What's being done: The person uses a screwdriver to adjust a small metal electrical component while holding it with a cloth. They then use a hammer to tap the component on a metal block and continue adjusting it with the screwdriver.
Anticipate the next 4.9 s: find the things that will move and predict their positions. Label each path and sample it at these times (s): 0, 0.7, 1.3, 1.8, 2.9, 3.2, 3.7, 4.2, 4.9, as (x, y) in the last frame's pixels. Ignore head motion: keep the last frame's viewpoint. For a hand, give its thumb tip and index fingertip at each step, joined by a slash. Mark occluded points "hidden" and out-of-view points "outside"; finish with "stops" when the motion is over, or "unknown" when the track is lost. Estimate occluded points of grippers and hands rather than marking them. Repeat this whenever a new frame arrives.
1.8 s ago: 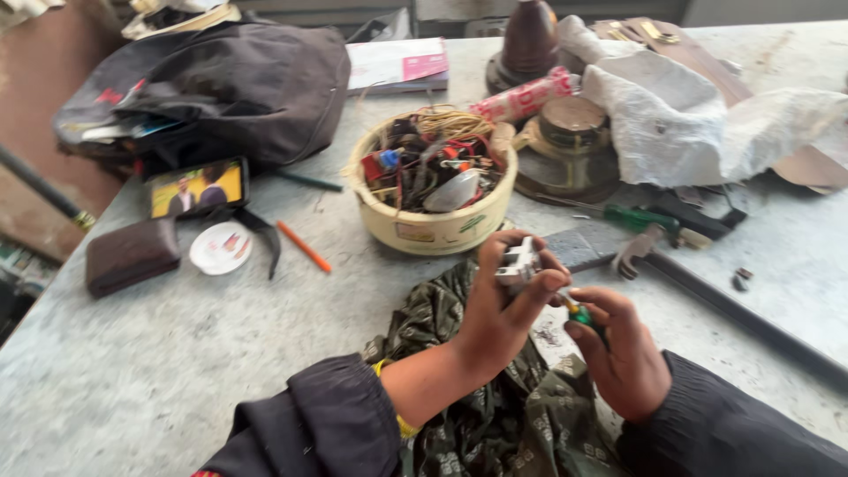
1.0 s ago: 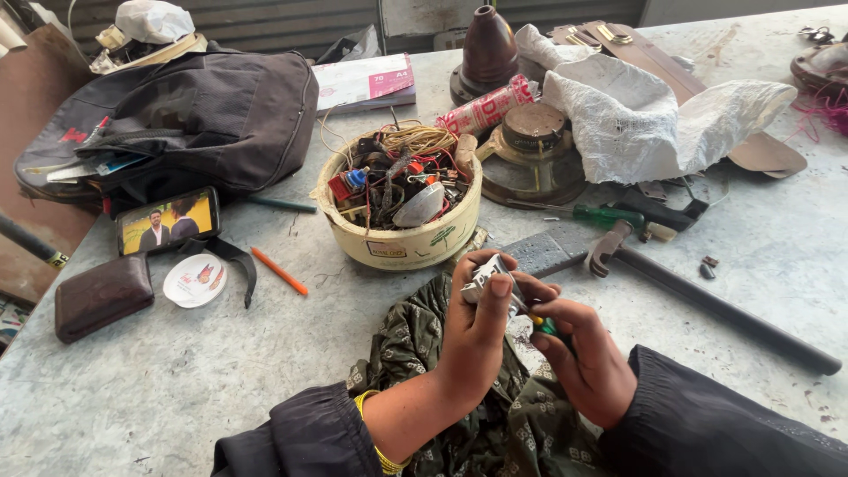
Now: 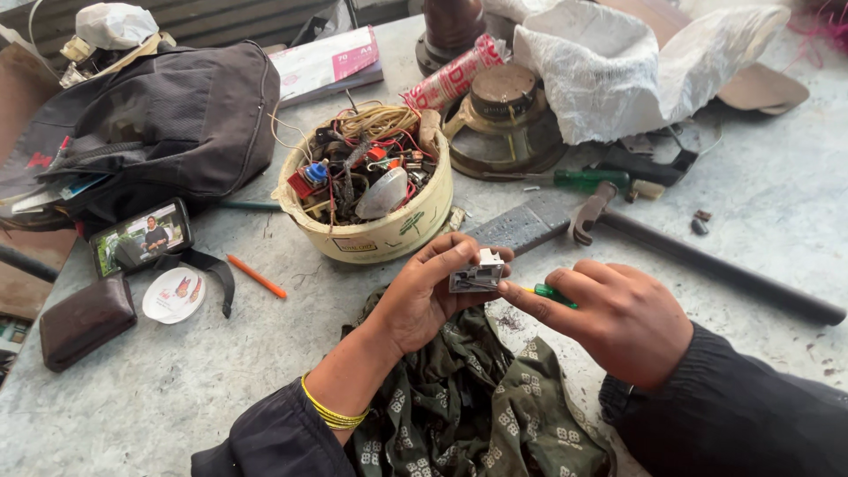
small screwdriver with green and yellow handle: (535, 289) hidden hidden (511, 332) hidden hidden (461, 351) (436, 351) (456, 359)
small metal electrical component: (478, 272) (472, 300) (460, 317) (455, 322) hidden hidden (404, 343) (401, 337) (391, 361)
dark green patterned cloth: (464, 395) (464, 395) (464, 395) (464, 395) (444, 412) (437, 432) (443, 429) (450, 430) (435, 449)
left hand: (466, 240)/(481, 250) (483, 256)/(495, 274) (459, 228)/(517, 269) (392, 357)/(347, 327) (366, 296)/(403, 290) (349, 305)/(387, 313) (331, 304)/(399, 279) (354, 309)/(409, 293) (300, 325)/(392, 286)
right hand: (565, 314)/(502, 281) (535, 330)/(489, 305) (549, 335)/(494, 305) (528, 360)/(490, 320) (472, 374)/(439, 346) (459, 396)/(439, 350) (480, 378)/(472, 282) (478, 379)/(431, 327) (464, 387)/(454, 303)

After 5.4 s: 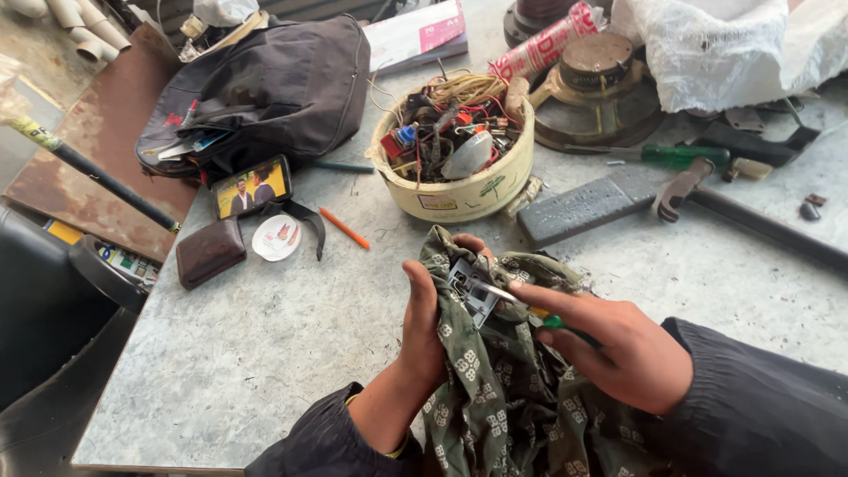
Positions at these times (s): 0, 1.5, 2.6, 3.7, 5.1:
small screwdriver with green and yellow handle: (538, 313) (506, 292) (488, 288) (508, 270) (520, 257)
small metal electrical component: (472, 293) (462, 279) hidden (466, 243) (458, 265)
dark green patterned cloth: (510, 371) (478, 370) (462, 375) (486, 369) (483, 375)
left hand: (404, 261)/(476, 244) (438, 254)/(451, 245) (404, 224)/(428, 221) (395, 209)/(463, 199) (438, 217)/(482, 225)
right hand: (546, 345)/(517, 281) (504, 317)/(504, 291) (498, 308)/(484, 267) (509, 294)/(491, 238) (540, 271)/(497, 248)

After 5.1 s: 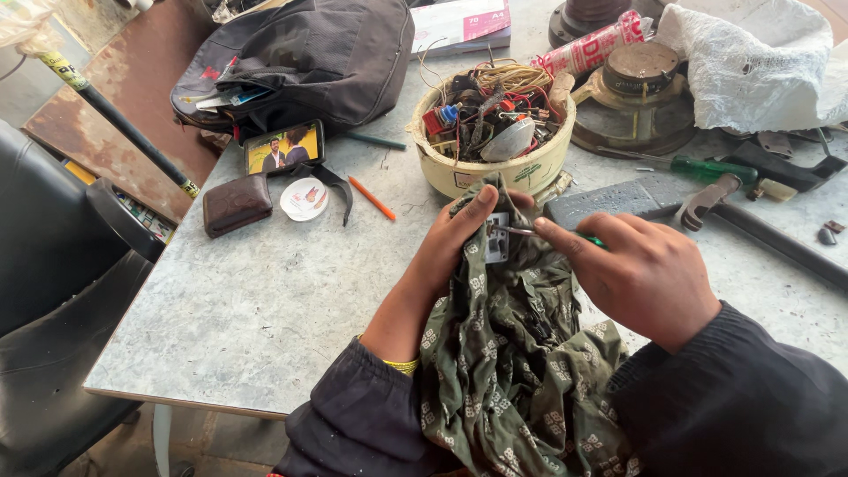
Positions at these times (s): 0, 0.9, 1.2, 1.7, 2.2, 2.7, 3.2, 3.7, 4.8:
small screwdriver with green and yellow handle: (559, 237) (558, 262) (561, 270) (575, 256) (540, 276) (538, 283) (535, 290) (540, 278) (569, 250)
small metal electrical component: (497, 238) (503, 266) (499, 268) (505, 252) (502, 231) (499, 235) (490, 231) (507, 230) (509, 239)
left hand: (486, 188)/(523, 204) (517, 210)/(527, 248) (500, 203)/(544, 239) (457, 185)/(538, 201) (463, 202)/(492, 165) (460, 214)/(469, 159) (444, 209)/(457, 160) (468, 226)/(472, 161) (480, 211)/(516, 196)
right hand: (576, 254)/(539, 226) (573, 275)/(541, 254) (555, 288)/(544, 264) (569, 272)/(561, 245) (548, 294)/(541, 264) (552, 299)/(533, 276) (548, 300)/(526, 285) (552, 293)/(535, 273) (588, 273)/(559, 240)

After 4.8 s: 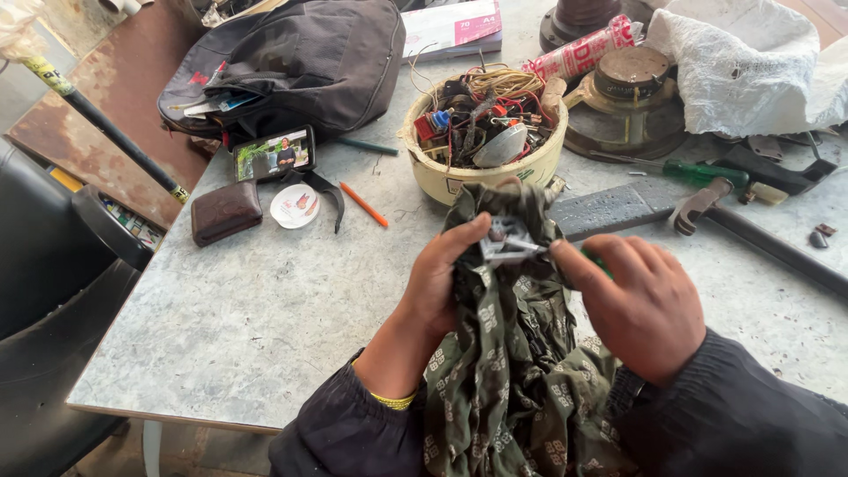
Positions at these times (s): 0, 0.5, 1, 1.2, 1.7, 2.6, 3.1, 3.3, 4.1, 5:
small screwdriver with green and yellow handle: (567, 253) (556, 265) (552, 273) (552, 278) (536, 287) (547, 296) (540, 304) (529, 310) (530, 296) (508, 311)
small metal electrical component: (506, 242) (490, 249) (481, 247) (476, 246) (480, 263) hidden hidden (478, 277) (476, 271) (471, 266)
left hand: (477, 215)/(513, 200) (465, 194)/(503, 170) (444, 212)/(482, 167) (439, 218)/(476, 165) (431, 225)/(493, 185) (454, 300)/(513, 192) (485, 231)/(527, 223) (468, 214)/(509, 220) (490, 220)/(494, 210) (447, 204)/(482, 222)
right hand: (586, 275)/(557, 243) (588, 291)/(544, 260) (570, 295)/(548, 266) (573, 299)/(555, 270) (556, 314)/(536, 280) (564, 320)/(544, 284) (542, 331)/(539, 297) (534, 332)/(530, 311) (533, 322)/(532, 289) (511, 336)/(497, 284)

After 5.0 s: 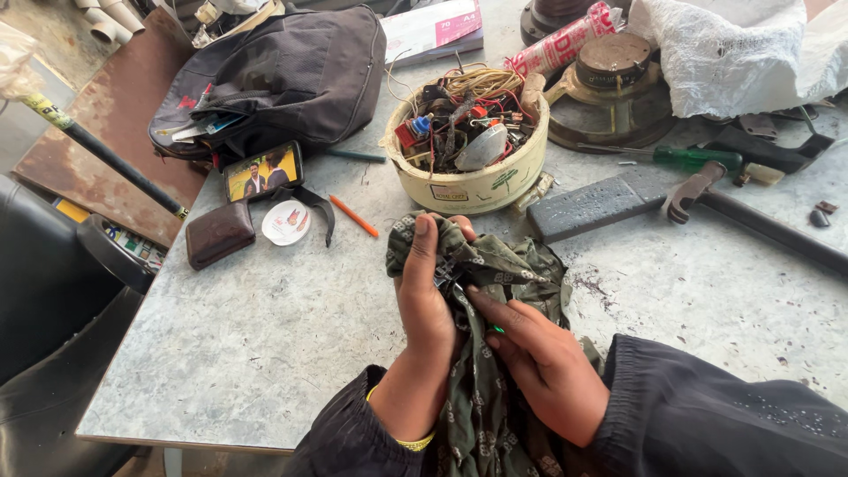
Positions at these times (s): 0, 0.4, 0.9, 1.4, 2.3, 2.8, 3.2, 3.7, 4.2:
small screwdriver with green and yellow handle: (490, 322) (494, 285) (505, 277) (505, 295) hidden hidden hidden hidden hidden
small metal electrical component: (447, 280) (452, 274) (459, 265) (461, 289) (465, 314) hidden hidden hidden hidden
dark green patterned cloth: (488, 355) (508, 363) (520, 363) (515, 365) (509, 368) (489, 377) (492, 379) (490, 380) (499, 384)
left hand: (417, 219)/(455, 234) (418, 211)/(463, 219) (423, 206)/(485, 225) (451, 224)/(493, 248) (453, 264)/(499, 265) (464, 285)/(515, 274) (479, 301)/(521, 280) (497, 310)/(527, 287) (508, 291)/(510, 295)
right hand: (496, 347)/(476, 295) (535, 326)/(493, 281) (543, 318)/(506, 270) (552, 325)/(524, 299) (569, 330)/(548, 313) (565, 334)/(550, 316) (559, 333)/(546, 319) (580, 337)/(557, 321) (582, 347)/(565, 336)

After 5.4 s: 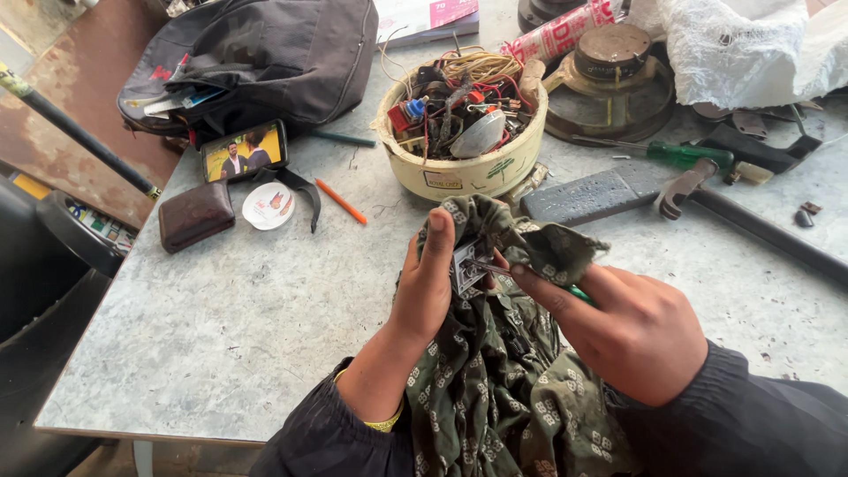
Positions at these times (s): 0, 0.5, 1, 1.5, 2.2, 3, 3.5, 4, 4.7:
small screwdriver with green and yellow handle: (550, 280) (509, 286) (514, 317) (517, 321) (520, 328) (509, 320) (526, 333) (540, 305) (533, 321)
small metal electrical component: (469, 268) (458, 270) (457, 277) (485, 300) (463, 313) hidden hidden (472, 289) hidden
dark green patterned cloth: (501, 351) (508, 352) (510, 350) (503, 371) (503, 375) (491, 372) stops
left hand: (433, 218)/(478, 222) (380, 223)/(476, 204) (420, 247)/(461, 205) (504, 256)/(500, 238) (490, 235)/(509, 261) (453, 208)/(490, 259) (502, 260)/(524, 282) (465, 225)/(517, 235) (482, 258)/(517, 242)
right hand: (570, 311)/(519, 275) (542, 333)/(510, 280) (536, 340)/(500, 303) (532, 325)/(503, 309) (537, 331)/(502, 319) (522, 330)/(483, 312) (544, 332)/(517, 325) (557, 310)/(521, 290) (547, 318)/(519, 280)

